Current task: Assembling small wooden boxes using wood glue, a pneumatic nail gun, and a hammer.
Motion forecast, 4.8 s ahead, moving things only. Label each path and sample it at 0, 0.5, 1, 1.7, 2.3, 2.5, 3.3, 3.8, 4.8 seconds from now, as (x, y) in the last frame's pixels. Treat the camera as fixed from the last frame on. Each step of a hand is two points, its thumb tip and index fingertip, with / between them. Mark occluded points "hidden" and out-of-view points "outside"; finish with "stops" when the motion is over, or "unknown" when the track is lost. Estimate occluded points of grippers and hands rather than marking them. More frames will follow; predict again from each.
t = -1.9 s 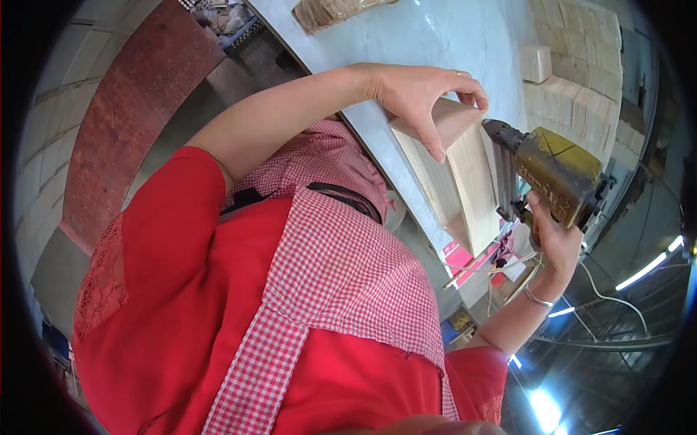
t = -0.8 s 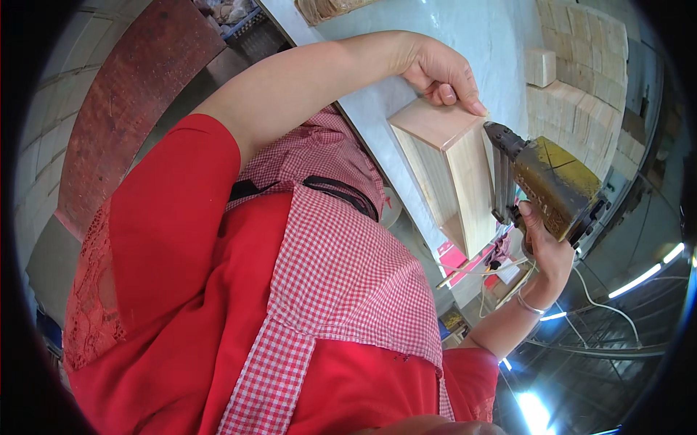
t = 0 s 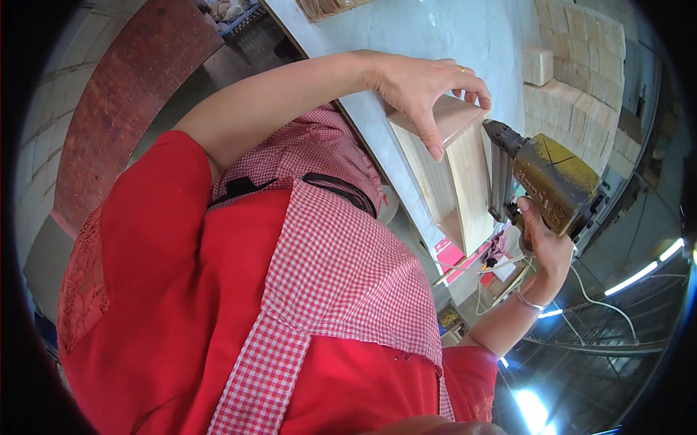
rectangular wooden box frame: (449, 174) (449, 174) (449, 175) (451, 178) (457, 171) (459, 171) (469, 175) (440, 135) (437, 119)
yellow pneumatic nail gun: (548, 183) (552, 181) (554, 175) (549, 188) (540, 209) (544, 194) (548, 185) (537, 255) (465, 253)
left hand: (431, 155)/(482, 108) (434, 152)/(480, 109) (432, 152)/(482, 110) (427, 157)/(475, 93) (443, 116)/(474, 84) (441, 108)/(476, 83) (454, 118)/(483, 86) (421, 61)/(396, 50) (431, 18)/outside
right hand: (516, 204)/(530, 186) (522, 201)/(545, 182) (529, 193)/(544, 178) (522, 207)/(539, 190) (506, 231)/(527, 213) (512, 219)/(533, 201) (520, 209)/(541, 187) (524, 253)/(526, 255) (483, 175)/(495, 173)

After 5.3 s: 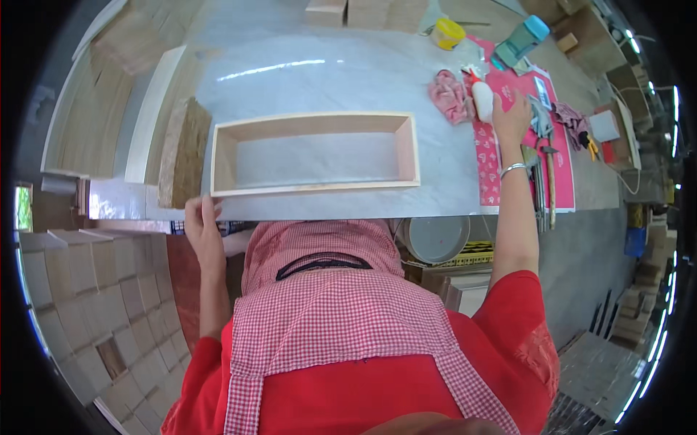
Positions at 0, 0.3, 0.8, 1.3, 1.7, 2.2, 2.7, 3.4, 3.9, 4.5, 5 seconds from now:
white glue bottle with red nozzle: (482, 100) (476, 93) (493, 86) (358, 104) (303, 141) (253, 182) (248, 166) (249, 113) (295, 106) (396, 109) (459, 118)
left hand: (204, 198)/(213, 199) (202, 223)/(210, 236) (210, 215)/(221, 231) (232, 238)/(236, 250) (327, 232)/(320, 222) (339, 227)/(334, 216) (341, 229)/(336, 217) (339, 227)/(335, 221) (334, 225)/(328, 223) (333, 229)/(325, 219) (330, 228)/(319, 221)
right hand: (489, 93)/(508, 84) (463, 97)/(484, 96) (488, 84)/(511, 85) (363, 106)/(392, 78) (351, 124)/(365, 86) (281, 170)/(294, 118) (271, 147)/(285, 111) (262, 92)/(288, 69) (310, 83)/(339, 66) (414, 88)/(437, 81) (472, 101)/(487, 101)

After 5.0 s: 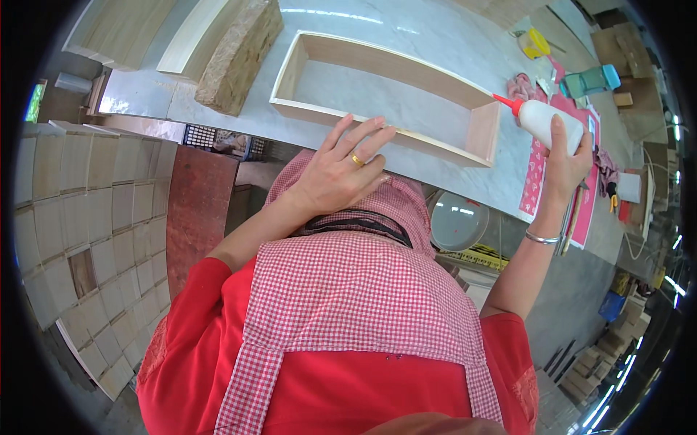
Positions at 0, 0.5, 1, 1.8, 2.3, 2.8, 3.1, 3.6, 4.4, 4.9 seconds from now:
white glue bottle with red nozzle: (548, 124) (553, 148) (549, 185) (376, 78) (435, 102) (500, 146) (525, 169) (546, 188) (546, 118) hidden
left hand: (380, 178)/(374, 167) (378, 176)/(375, 163) (379, 175)/(378, 159) (382, 187)/(376, 175) (386, 193)/(380, 181) (387, 201)/(384, 184) (386, 200)/(382, 184) (382, 200)/(381, 182) (331, 192)/(333, 181) (336, 177)/(339, 172)
right hand: (555, 115)/(564, 122) (562, 141)/(570, 145) (563, 176)/(571, 173) (353, 69)/(379, 56) (426, 88)/(450, 80) (508, 134)/(519, 131) (537, 160)/(545, 158) (562, 179)/(567, 179) (541, 117)/(553, 128) (502, 304)/(495, 319)

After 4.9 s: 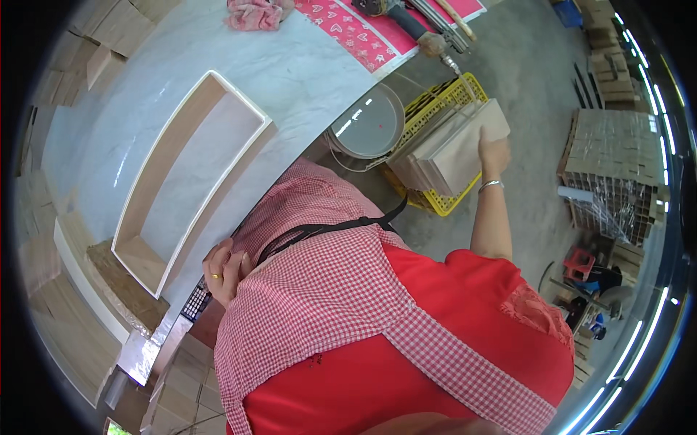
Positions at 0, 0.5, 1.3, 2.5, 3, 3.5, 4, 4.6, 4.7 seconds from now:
yellow pneumatic nail gun: (397, 13) (397, 13) (397, 13) (397, 13) (397, 13) (397, 13) (397, 13) outside outside
thin plywood panel: (470, 147) (481, 142) (144, 159) (166, 223) (161, 213) (170, 200) (160, 185) (158, 196) (163, 188)
left hand: (243, 253)/(238, 252) (245, 251)/(233, 244) (182, 293)/(173, 297) (167, 287)/(157, 288) (167, 294)/(158, 294) (165, 294)/(157, 295) (160, 284)/(153, 286) (206, 165)/(159, 141) (227, 142)/(171, 112)
right hand: (483, 127)/(496, 141) (468, 129)/(485, 144) (256, 137)/(152, 110) (218, 160)/(143, 169) (203, 152)/(146, 144) (286, 111)/(285, 105) (270, 87)/(271, 83) (408, 26)/(418, 3) (407, 23)/(415, 1)

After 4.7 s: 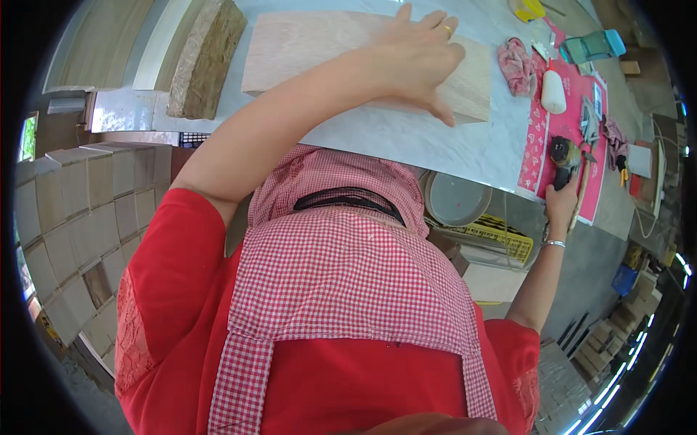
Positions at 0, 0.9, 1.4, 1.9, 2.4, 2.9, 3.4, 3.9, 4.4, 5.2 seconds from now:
rectangular wooden box frame: (365, 71) (365, 71) (365, 71) (388, 73) (414, 72) (420, 76) (421, 81) (445, 77) (464, 72) (461, 50)
yellow pneumatic nail gun: (563, 161) (546, 149) (546, 152) (542, 151) (527, 145) (526, 142) (528, 141) (518, 169) (528, 151) (602, 176)
thin plywood panel: (365, 60) (366, 49) (368, 53) (377, 60) (398, 64) (405, 69) (403, 77) (437, 77) (459, 70) (479, 48)
left hand: (440, 109)/(443, 47) (454, 110)/(456, 64) (454, 108)/(456, 63) (316, 91)/(318, 24) (351, 103)/(351, 39) (352, 97)/(347, 40) (354, 102)/(349, 44) (376, 112)/(383, 52) (414, 110)/(413, 51) (458, 185)/(430, 119)
right hand: (552, 182)/(570, 177) (540, 170)/(549, 166) (533, 175)/(538, 186) (532, 170)/(538, 178) (520, 167)/(529, 169) (520, 170)/(531, 172) (525, 172)/(535, 171) (517, 184)/(527, 168) (514, 182)/(524, 166) (568, 197)/(576, 176)

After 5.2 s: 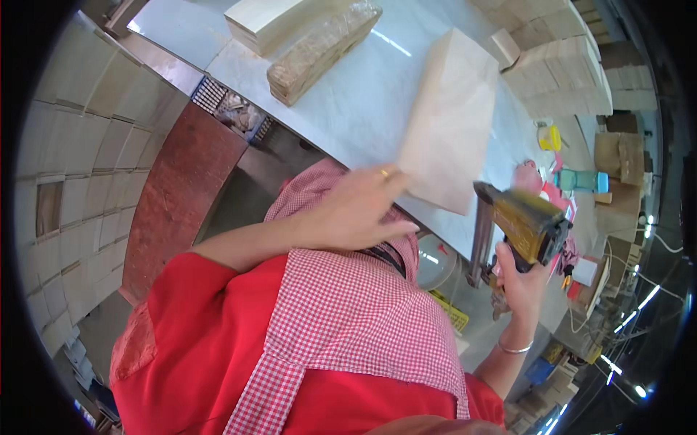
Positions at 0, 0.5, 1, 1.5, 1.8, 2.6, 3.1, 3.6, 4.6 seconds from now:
rectangular wooden box frame: (446, 120) (455, 137) (453, 154) (454, 158) (453, 159) (437, 156) (446, 160) (460, 168) (460, 171)
yellow pneumatic nail gun: (523, 226) (508, 266) (508, 252) (509, 250) (506, 253) (542, 252) (539, 258) (535, 258) (541, 254)
thin plywood panel: (455, 120) (467, 141) (464, 156) (464, 160) (463, 161) (444, 153) (453, 159) (465, 166) (465, 166)
left hand: (407, 212)/(403, 158) (446, 30)/(439, 21) (449, 34)/(445, 32) (448, 34)/(447, 32) (450, 35)/(448, 33) (368, 154)/(384, 110) (398, 166)/(418, 123) (411, 177)/(424, 135) (411, 193)/(447, 110)
right hand: (497, 248)/(509, 236) (490, 279)/(507, 267) (489, 264)/(501, 256) (488, 264)/(495, 263) (485, 268)/(493, 264) (527, 259)/(526, 270) (522, 266)/(519, 278) (516, 267)/(518, 269) (513, 263)/(521, 256)

